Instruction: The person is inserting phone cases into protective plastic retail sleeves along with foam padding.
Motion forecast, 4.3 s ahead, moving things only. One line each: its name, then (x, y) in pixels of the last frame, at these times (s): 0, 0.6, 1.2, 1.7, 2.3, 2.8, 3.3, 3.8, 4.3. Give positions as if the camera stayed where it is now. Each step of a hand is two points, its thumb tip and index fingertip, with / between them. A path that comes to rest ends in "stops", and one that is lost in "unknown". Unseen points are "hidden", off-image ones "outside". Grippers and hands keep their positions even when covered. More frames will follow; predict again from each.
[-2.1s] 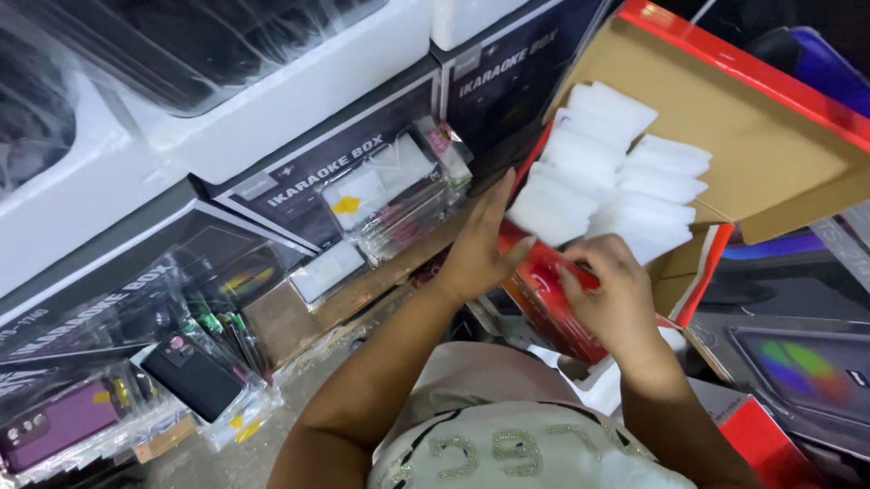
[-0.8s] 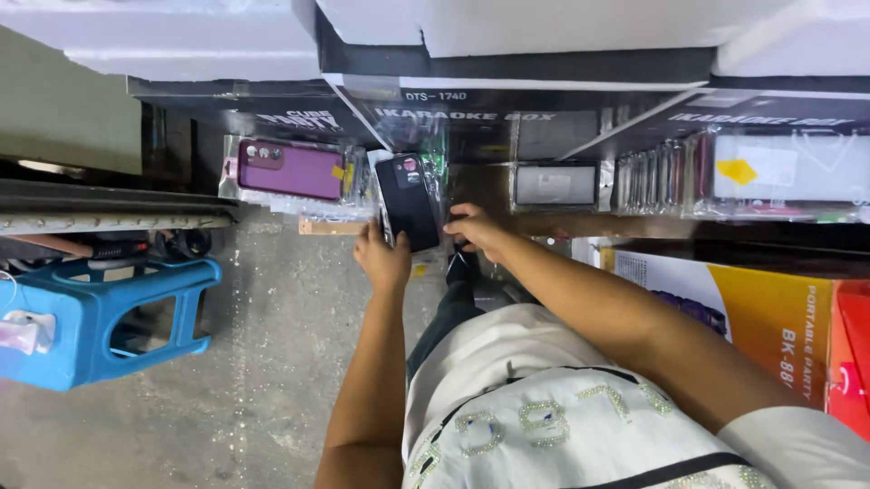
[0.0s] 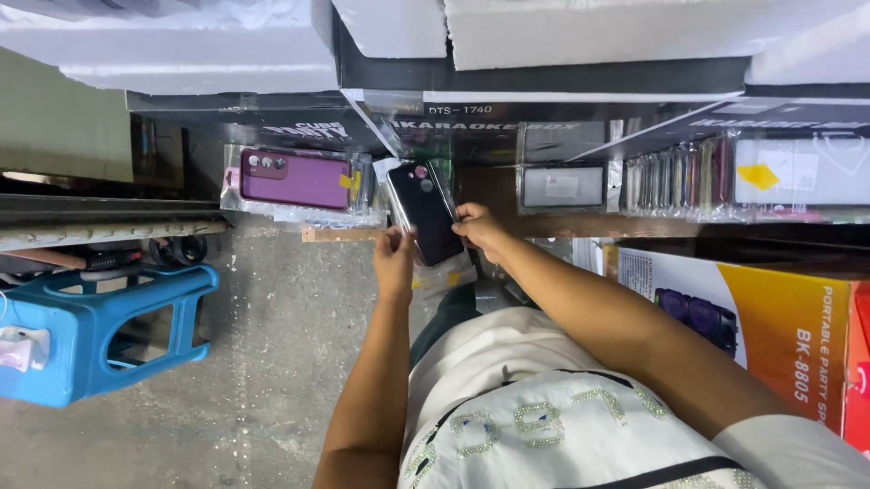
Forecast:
black phone case: (426, 213) (497, 215) (775, 289) outside outside outside outside outside outside
clear plastic sleeve with pink tag: (428, 224) (495, 236) (753, 292) outside outside outside outside outside outside
left hand: (417, 235)/(403, 230) (407, 221)/(403, 215) (706, 288)/(731, 252) outside outside outside outside outside outside
right hand: (451, 227)/(451, 219) (528, 224)/(522, 210) (770, 328)/(800, 296) outside outside outside outside outside outside

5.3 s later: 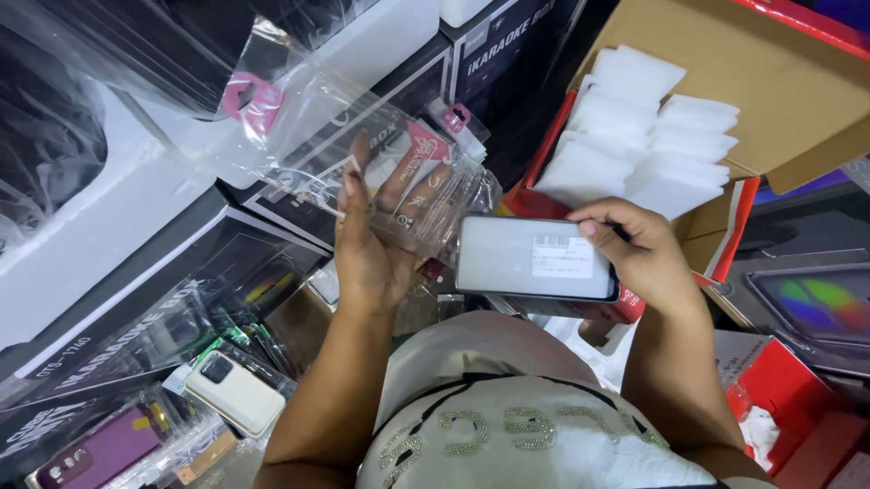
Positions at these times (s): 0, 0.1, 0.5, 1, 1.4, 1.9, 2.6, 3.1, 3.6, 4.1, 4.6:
black phone case: (536, 258) (542, 249) (542, 243) (546, 242) (550, 237) (542, 246) (492, 232) (430, 228) (409, 189) (409, 170) (407, 155)
clear plastic sleeve with pink tag: (360, 149) (362, 149) (369, 153) (375, 168) (375, 171) (374, 172) (388, 187) (369, 179) (398, 180) (402, 158) (402, 149)
white foam pad with barcode label: (533, 258) (539, 247) (540, 242) (542, 241) (546, 236) (539, 245) (493, 232) (431, 228) (413, 196) (412, 177) (410, 163)
left hand: (347, 182)/(362, 136) (345, 181)/(361, 138) (338, 186)/(386, 151) (463, 246)/(441, 174) (426, 208)/(446, 190) (450, 219)/(458, 189) (469, 236)/(471, 224) (426, 249)/(412, 202) (442, 277)/(449, 236) (427, 239)/(411, 200) (430, 230)/(413, 193)
right hand: (581, 226)/(574, 220) (593, 223)/(586, 215) (599, 218)/(595, 209) (601, 219)/(596, 208) (613, 216)/(610, 207) (599, 222)/(596, 213) (566, 215)/(561, 205) (496, 302)/(493, 218) (460, 276)/(460, 217) (468, 274)/(481, 201) (470, 290)/(478, 255)

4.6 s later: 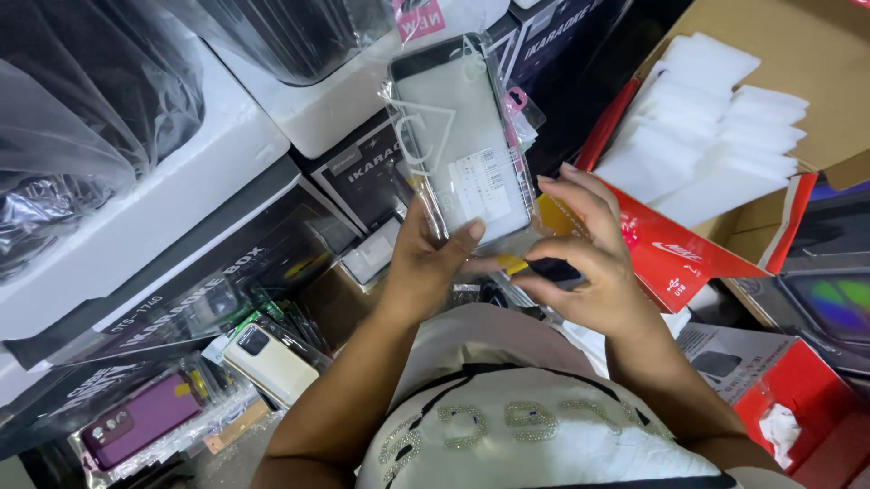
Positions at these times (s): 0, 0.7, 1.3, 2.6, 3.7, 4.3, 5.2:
black phone case: (459, 144) (490, 156) (509, 173) (406, 275) (350, 241) stops
clear plastic sleeve with pink tag: (457, 139) (488, 142) (508, 152) (412, 272) (350, 241) stops
white foam pad with barcode label: (461, 152) (491, 165) (509, 182) (404, 277) (349, 242) stops
stack of packaged phone cases: (462, 149) (462, 149) (462, 149) (462, 149) (462, 149) (403, 99) (403, 159)
left hand: (476, 224)/(458, 182) (492, 238)/(481, 192) (505, 274)/(495, 208) (374, 305)/(361, 305) (384, 198)/(386, 193) (405, 169)/(400, 161) (399, 228)/(394, 222)
right hand: (512, 290)/(525, 255) (521, 264)/(526, 248) (515, 226)/(554, 191) (458, 255)/(462, 256) (509, 132)/(537, 113) (481, 120)/(492, 104) (472, 178)/(507, 133)

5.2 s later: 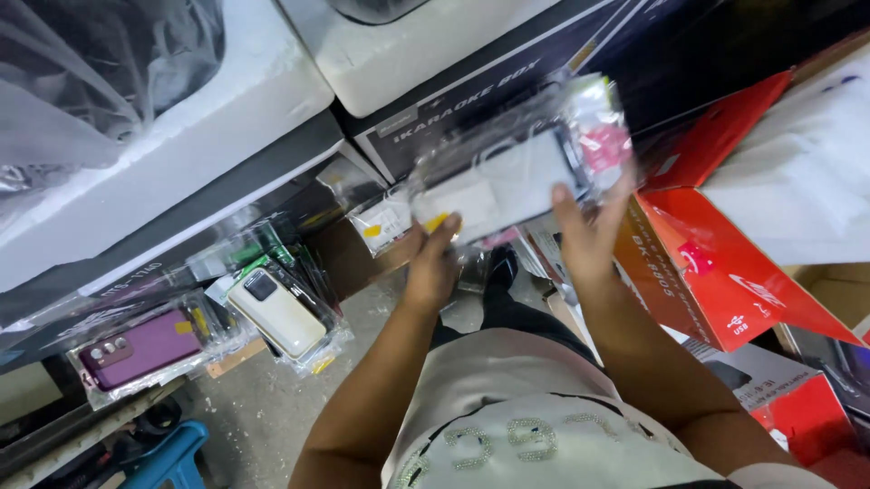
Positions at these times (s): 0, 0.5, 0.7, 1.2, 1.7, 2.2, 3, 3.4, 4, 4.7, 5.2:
stack of packaged phone cases: (506, 185) (405, 249) (404, 219) (407, 220) (411, 219) (401, 214) stops
cream phone case: (277, 311) (277, 311) (277, 311) (277, 311) (277, 311) (277, 311) (284, 316) (286, 309) (408, 272) (706, 266) (750, 269)
clear plastic sleeve with green header: (276, 310) (276, 310) (276, 310) (276, 310) (276, 310) (276, 310) (281, 311) (283, 305) (404, 259) (709, 260) (753, 263)
left hand: (451, 220)/(443, 207) (371, 287)/(370, 272) (361, 240)/(364, 228) (347, 231)/(365, 221) (351, 227)/(364, 212) (332, 244)/(354, 229) (290, 346)/(259, 344) (278, 331)/(275, 328) (394, 292)/(400, 245) (652, 253)/(681, 238) (694, 254)/(715, 232)
right hand: (558, 189)/(613, 141) (451, 254)/(463, 220) (439, 235)/(467, 199) (456, 234)/(481, 215) (504, 198)/(514, 172) (470, 266)/(473, 246) (325, 318)/(331, 287) (306, 322)/(304, 300) (435, 294)/(433, 239) outside outside

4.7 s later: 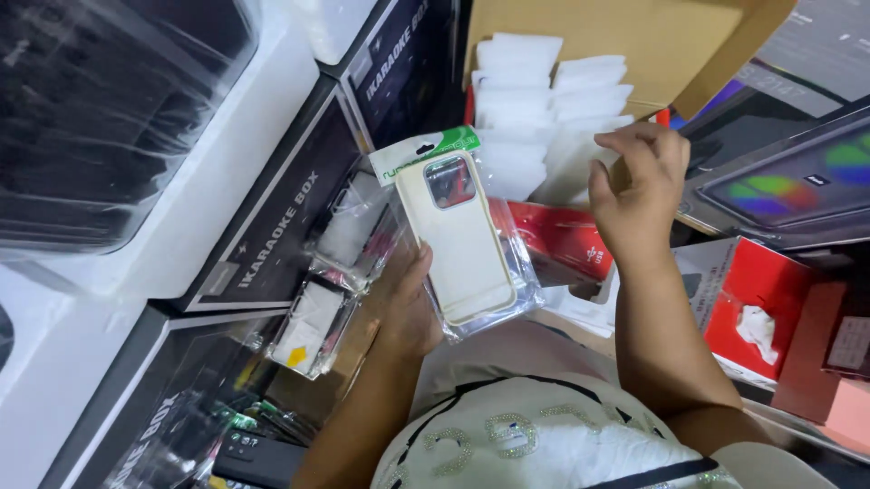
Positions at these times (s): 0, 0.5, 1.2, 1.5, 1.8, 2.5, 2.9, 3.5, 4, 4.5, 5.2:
cream phone case: (457, 236) (478, 221) (473, 220) (478, 209) (469, 200) (462, 205) (472, 210) (515, 282) (510, 248) (526, 271) (524, 257)
clear plastic sleeve with green header: (457, 231) (478, 216) (467, 216) (470, 216) (466, 209) (457, 211) (426, 185) (355, 185) (360, 184) (365, 191) (358, 199)
plain white foam pad: (585, 156) (596, 164) (487, 215) (480, 206) (470, 201) (464, 207) (474, 211) (516, 281) (512, 247) (527, 270) (525, 256)
left hand: (428, 248)/(454, 224) (447, 233)/(467, 207) (442, 226)/(474, 205) (440, 229)/(475, 203) (458, 227)/(468, 195) (450, 232)/(456, 198) (412, 225)/(458, 203) (300, 229)/(319, 168) (372, 226)/(399, 180) (370, 217)/(386, 188) (369, 223)/(401, 172)
right hand: (597, 167)/(603, 147) (617, 166)/(638, 148) (507, 293)/(514, 292) (508, 287)/(500, 276) (519, 278)/(530, 222) (499, 300)/(496, 244) (504, 246)/(508, 203) (544, 268)/(524, 249) (545, 244)/(529, 221) (557, 259)/(541, 238) (553, 248)/(538, 228)

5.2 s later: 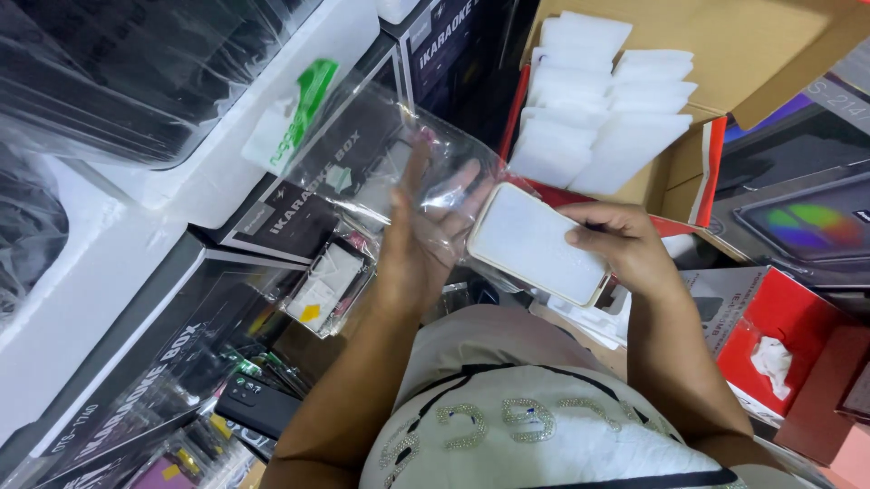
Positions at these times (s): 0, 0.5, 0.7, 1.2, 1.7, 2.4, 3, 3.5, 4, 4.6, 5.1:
cream phone case: (540, 246) (541, 257) (535, 244) (488, 239) (470, 220) (474, 214) (468, 183) (471, 169) (450, 158) (468, 168) (463, 182)
clear plastic sleeve with green header: (381, 163) (395, 169) (404, 184) (429, 198) (433, 179) (450, 167) (460, 167) (468, 163) (446, 158) (463, 155) (460, 164)
plain white foam pad: (540, 246) (541, 257) (535, 244) (490, 240) (473, 225) (476, 220) (470, 190) (472, 174) (452, 163) (469, 173) (463, 189)
left hand: (389, 190)/(426, 142) (473, 232)/(443, 167) (478, 231)/(444, 162) (463, 237)/(454, 176) (458, 224)/(459, 185) (462, 223)/(456, 184) (476, 233)/(471, 195) (473, 222)/(474, 188) (467, 255)/(458, 181) (477, 280)/(419, 237) (439, 252)/(414, 220)
right hand: (570, 240)/(556, 219) (566, 243)/(552, 225) (563, 238)/(549, 216) (525, 298)/(527, 211) (513, 302)/(516, 246) (508, 294)/(508, 218) (502, 267)/(520, 222) (492, 261)/(512, 210) (525, 275)/(525, 248) (524, 221)/(529, 215) (505, 232)/(519, 186)

